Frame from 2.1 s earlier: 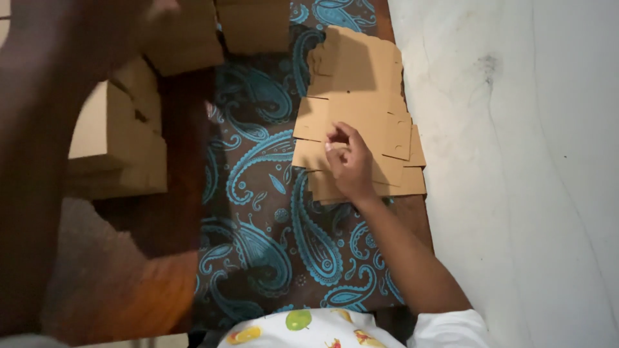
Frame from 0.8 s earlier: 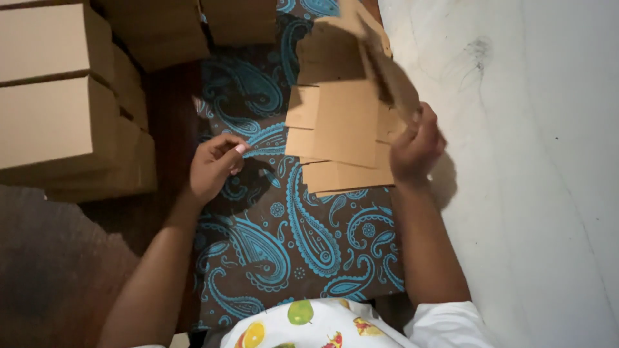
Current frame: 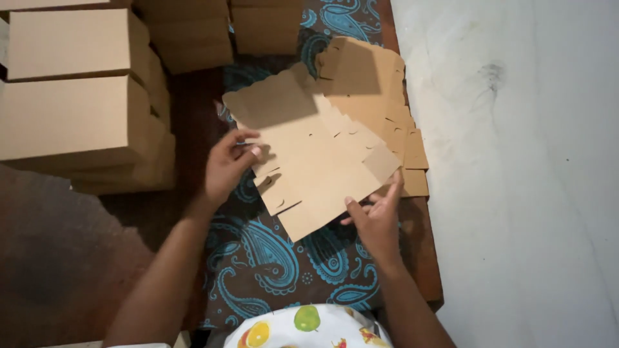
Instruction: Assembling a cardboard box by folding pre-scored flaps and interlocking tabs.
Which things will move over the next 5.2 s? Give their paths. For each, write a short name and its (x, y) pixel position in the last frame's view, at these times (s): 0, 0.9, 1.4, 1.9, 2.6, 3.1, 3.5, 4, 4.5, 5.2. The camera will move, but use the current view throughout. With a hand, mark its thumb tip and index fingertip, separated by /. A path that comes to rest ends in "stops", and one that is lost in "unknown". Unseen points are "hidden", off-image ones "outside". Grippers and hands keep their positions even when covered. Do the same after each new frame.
die-cut brown cardboard box blank: (309, 150) (291, 164) (292, 163) (290, 166) (290, 168) (293, 172) (291, 166) (295, 170) (285, 176) (288, 181)
left hand: (262, 151)/(259, 133) (268, 160)/(270, 157) (284, 182)/(272, 166) (287, 177)/(281, 153) (298, 149)/(282, 105) (290, 143)/(270, 106) (310, 206)/(308, 164) (322, 190)/(306, 153) (290, 197)/(294, 174) (282, 164)/(273, 137)
right hand: (352, 201)/(401, 170) (320, 264)/(315, 245) (303, 109)/(302, 99) (291, 121)/(291, 99) (288, 124)/(286, 109) (304, 123)/(312, 109) (304, 109)/(306, 100) (321, 119)/(318, 119) (303, 183)/(297, 167) (285, 156)/(284, 135)

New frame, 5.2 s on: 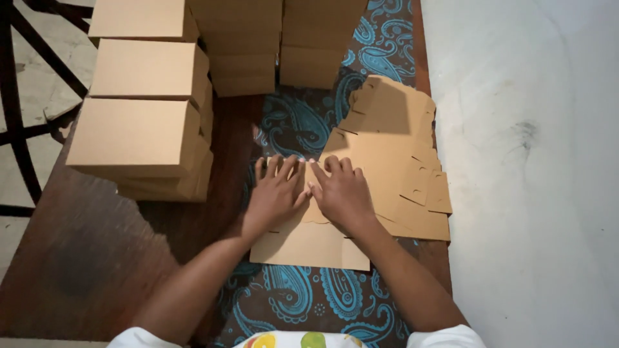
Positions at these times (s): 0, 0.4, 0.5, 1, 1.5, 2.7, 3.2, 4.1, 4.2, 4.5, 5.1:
die-cut brown cardboard box blank: (311, 211) (311, 210) (311, 210) (306, 206) (310, 207) (306, 214) (317, 229) (319, 225) (319, 225) (317, 222) (316, 218)
left hand: (307, 193)/(302, 166) (296, 187)/(280, 162) (293, 187)/(278, 163) (332, 250)/(318, 247) (323, 233)/(336, 217) (315, 253)/(320, 231) (317, 227)/(324, 217) (307, 214)/(299, 182) (305, 209)/(301, 179) (302, 197)/(300, 174) (298, 189)/(300, 180)
right hand: (312, 186)/(313, 167) (340, 182)/(346, 168) (333, 187)/(341, 161) (322, 228)/(299, 178) (329, 193)/(321, 166) (329, 242)/(317, 209) (322, 263)/(318, 239) (341, 220)/(348, 187) (332, 262)/(331, 203) (325, 267)/(294, 224) (321, 253)/(289, 231)

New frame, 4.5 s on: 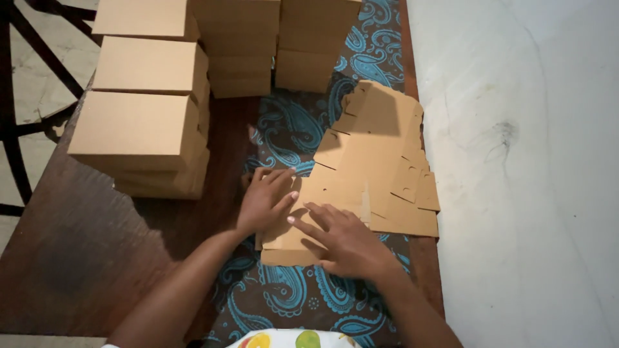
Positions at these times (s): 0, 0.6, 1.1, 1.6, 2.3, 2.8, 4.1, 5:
die-cut brown cardboard box blank: (311, 218) (311, 214) (312, 192) (313, 178) (312, 176) (308, 165) (310, 172) (306, 181)
left hand: (296, 195)/(294, 173) (292, 187)/(294, 178) (263, 181)/(267, 170) (300, 258)/(308, 210) (304, 247)/(308, 199) (288, 208)/(294, 187) (285, 198)/(288, 191) (277, 129)/(283, 109)
right hand: (319, 261)/(289, 218) (315, 248)/(284, 225) (319, 210)/(311, 187) (322, 253)/(305, 218) (318, 241)/(311, 224) (318, 202)/(328, 187) (339, 232)/(332, 226) (342, 140)/(349, 112)

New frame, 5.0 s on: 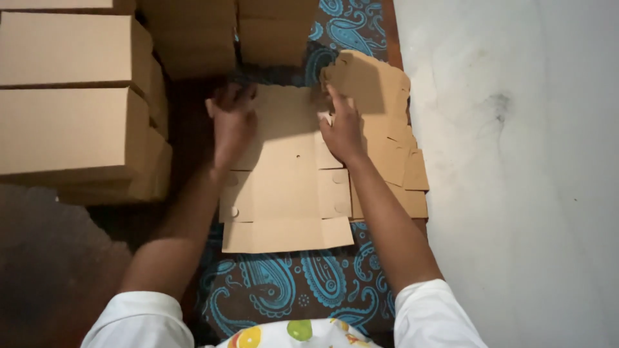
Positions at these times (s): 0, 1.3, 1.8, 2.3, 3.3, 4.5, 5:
left hand: (250, 110)/(255, 87) (250, 105)/(248, 93) (266, 129)/(269, 122) (285, 131)/(284, 116) outside unknown
right hand: (323, 120)/(329, 87) (339, 111)/(341, 89) (307, 130)/(311, 111) (297, 131)/(297, 108) (319, 122)/(325, 106) stops

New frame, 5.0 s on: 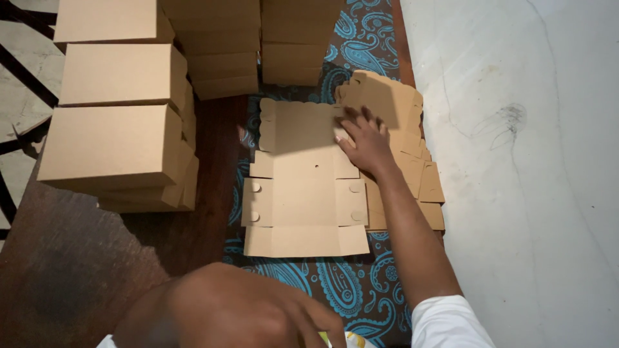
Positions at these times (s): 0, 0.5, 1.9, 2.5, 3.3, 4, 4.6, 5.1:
die-cut brown cardboard box blank: (305, 177) (307, 170) (310, 157) stops
right hand: (338, 139)/(336, 124) (344, 134)/(346, 117) (338, 149)/(335, 139) (349, 157)/(349, 136) (336, 172)/(346, 169) (341, 191)/(336, 166) (364, 201)/(359, 178) (352, 208)/(355, 200)

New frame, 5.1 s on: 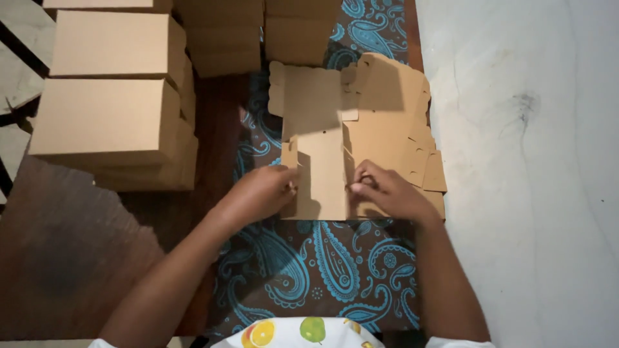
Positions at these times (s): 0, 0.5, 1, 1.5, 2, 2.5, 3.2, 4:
die-cut brown cardboard box blank: (315, 143) (314, 142) (314, 144) (313, 143) (313, 142) (312, 144) (308, 164) (306, 170)
left hand: (287, 193)/(296, 186) (287, 198)/(296, 188) (316, 211)/(313, 194) (263, 196)/(271, 186) (288, 158)/(271, 120) (312, 130)/(297, 92) (292, 158)/(286, 122) (324, 157)/(299, 119)
right hand: (353, 194)/(356, 186) (339, 202)/(340, 195) (329, 215)/(333, 176) (364, 202)/(366, 189) (358, 161)/(365, 137) (318, 123)/(326, 90) (326, 113)/(336, 91) (317, 134)/(322, 122)

